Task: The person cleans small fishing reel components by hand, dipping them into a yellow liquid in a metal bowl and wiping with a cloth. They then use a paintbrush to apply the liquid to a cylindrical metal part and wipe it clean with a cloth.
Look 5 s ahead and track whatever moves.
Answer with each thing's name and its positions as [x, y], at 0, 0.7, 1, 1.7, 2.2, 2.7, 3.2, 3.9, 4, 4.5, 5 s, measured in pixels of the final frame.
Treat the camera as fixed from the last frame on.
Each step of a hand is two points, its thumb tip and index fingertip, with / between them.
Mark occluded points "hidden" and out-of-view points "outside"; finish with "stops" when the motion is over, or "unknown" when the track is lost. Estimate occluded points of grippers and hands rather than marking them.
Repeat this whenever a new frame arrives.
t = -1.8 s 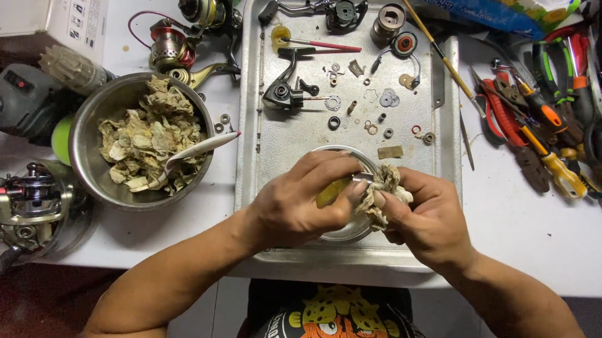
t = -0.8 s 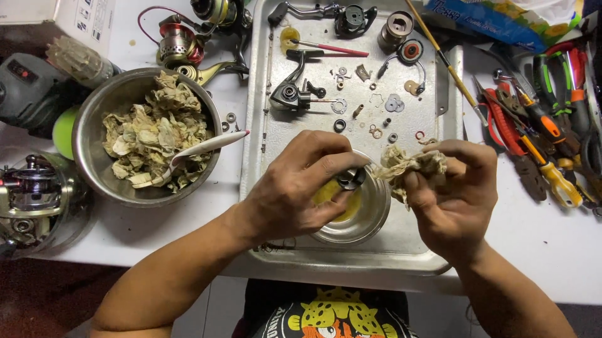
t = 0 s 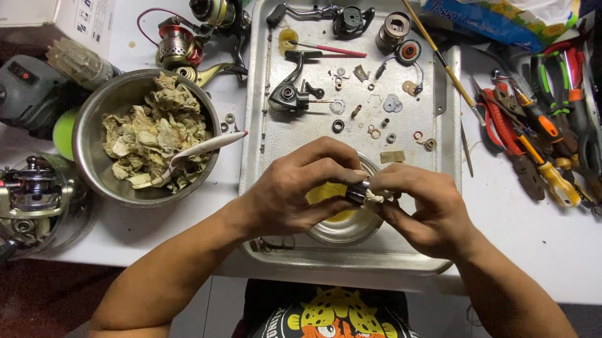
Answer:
crumpled stained wiping cloth: [376, 196] [370, 198] [369, 199] [384, 167] [368, 184] [375, 204] [365, 231] [364, 188] stops
dark cylindrical metal sleeve: [357, 192] [360, 183] [360, 186] [354, 165] [356, 173] [364, 196] [352, 222] [356, 182] [355, 179] [351, 179] [348, 174]
left hand: [356, 205]/[363, 176] [359, 189]/[356, 180] [361, 195]/[359, 180] [353, 189]/[355, 154] [355, 191]/[352, 162] [356, 212]/[377, 151] [358, 205]/[368, 197] [362, 187]/[365, 163] [359, 183]/[361, 152] [362, 194]/[358, 144] [357, 185]/[353, 137]
right hand: [371, 205]/[369, 192] [373, 189]/[362, 191] [368, 192]/[360, 191] [399, 172]/[401, 155] [375, 195]/[371, 169] [377, 212]/[378, 210] [360, 233]/[367, 229] [364, 203]/[363, 198] [364, 203]/[363, 196] [362, 198]/[362, 188] [364, 197]/[369, 174]

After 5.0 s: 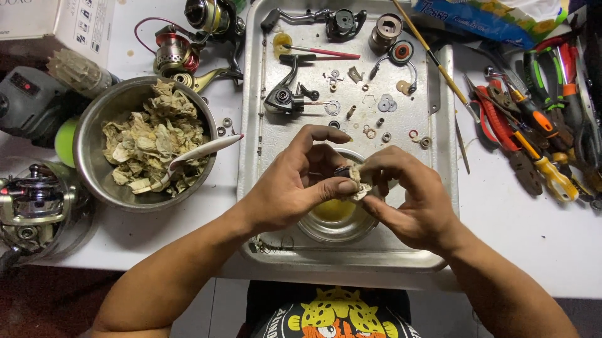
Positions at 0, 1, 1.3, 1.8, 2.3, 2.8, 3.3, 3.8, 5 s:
crumpled stained wiping cloth: [357, 183] [358, 191] [360, 192] [364, 182] [362, 188] [368, 180] [367, 187] [364, 190] [373, 180]
dark cylindrical metal sleeve: [342, 174] [346, 182] [346, 190] [348, 179] [350, 178] [348, 185] [353, 179] [354, 185] hidden
left hand: [351, 184]/[347, 138] [349, 191]/[348, 144] [347, 177]/[356, 147] [353, 192]/[348, 142] [351, 184]/[349, 145] [345, 172]/[350, 141] [351, 184]/[354, 149] [350, 177]/[348, 146] [349, 180]/[352, 156]
right hand: [360, 196]/[364, 173] [356, 205]/[355, 191] [358, 207]/[358, 189] [369, 189]/[361, 184] [350, 199]/[360, 187] [368, 189]/[366, 185] [363, 196]/[360, 193] [352, 192]/[365, 194] [374, 190]/[368, 190]

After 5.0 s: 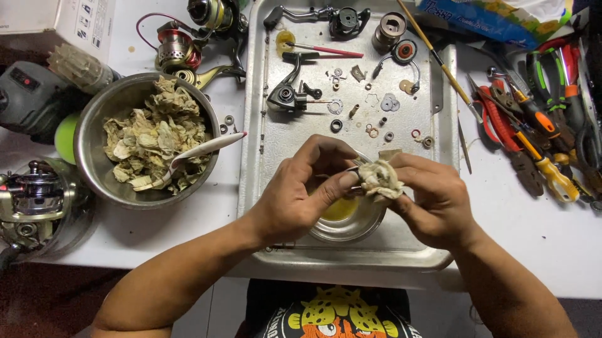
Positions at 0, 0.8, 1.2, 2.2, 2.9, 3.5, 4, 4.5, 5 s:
crumpled stained wiping cloth: [379, 179] [388, 197] [376, 170] [370, 181] [386, 190] [378, 189] [376, 188] [397, 200] [383, 200]
dark cylindrical metal sleeve: hidden [370, 187] [353, 183] [354, 178] [370, 196] [365, 199] [361, 196] [369, 200] [367, 187]
left hand: [355, 179]/[357, 155] [367, 203]/[365, 167] [359, 203]/[358, 161] [360, 204]/[360, 169] [362, 207]/[369, 178] [368, 209]/[367, 188] [361, 213]/[362, 190] [365, 219]/[373, 213] [360, 197]/[369, 174]
right hand: [380, 189]/[373, 189] [364, 204]/[372, 208] [375, 175]/[368, 186] [384, 180]/[371, 180] [392, 194]/[386, 188] [374, 191]/[374, 189] [372, 192]/[376, 193] [373, 207]/[381, 217] [373, 197]/[374, 192]

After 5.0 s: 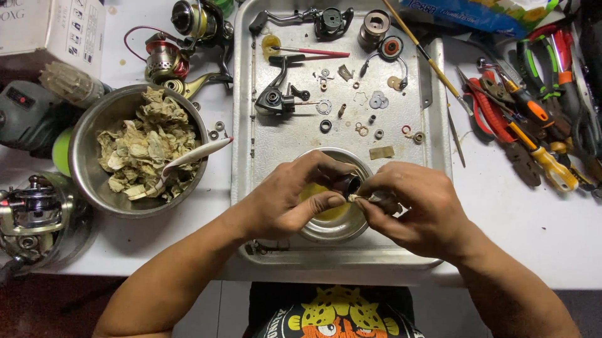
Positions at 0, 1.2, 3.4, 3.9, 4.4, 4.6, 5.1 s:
crumpled stained wiping cloth: [362, 198] [354, 188] [402, 176] stops
dark cylindrical metal sleeve: [349, 186] [338, 208] [319, 177] [314, 194] [317, 199] [320, 203] [349, 205]
left hand: [343, 196]/[351, 173] [346, 194]/[345, 204] [318, 191]/[327, 152] [314, 207]/[333, 165] [314, 211]/[341, 169] [313, 218]/[334, 178] [339, 213]/[351, 171]

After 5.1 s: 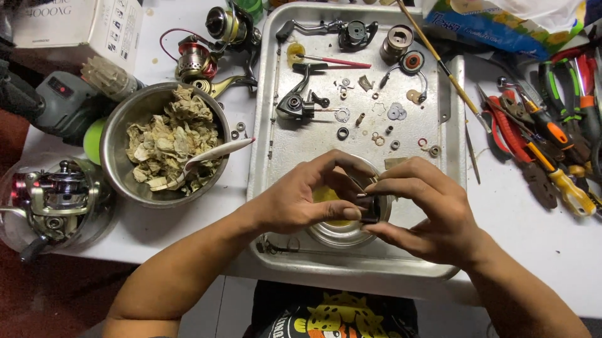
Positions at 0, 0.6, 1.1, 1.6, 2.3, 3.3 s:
dark cylindrical metal sleeve: [369, 208] [386, 194] [423, 121] [421, 119] [412, 121] [412, 121]
left hand: [357, 217]/[370, 178] [331, 169]/[345, 164] [318, 145]/[317, 151] [327, 160]/[333, 146] [315, 208]/[355, 170] [336, 201]/[364, 176]
right hand: [367, 229]/[373, 187] [377, 217]/[394, 174] [414, 137]/[434, 112] [415, 131]/[427, 103] [330, 222]/[325, 202] [341, 202]/[341, 197]

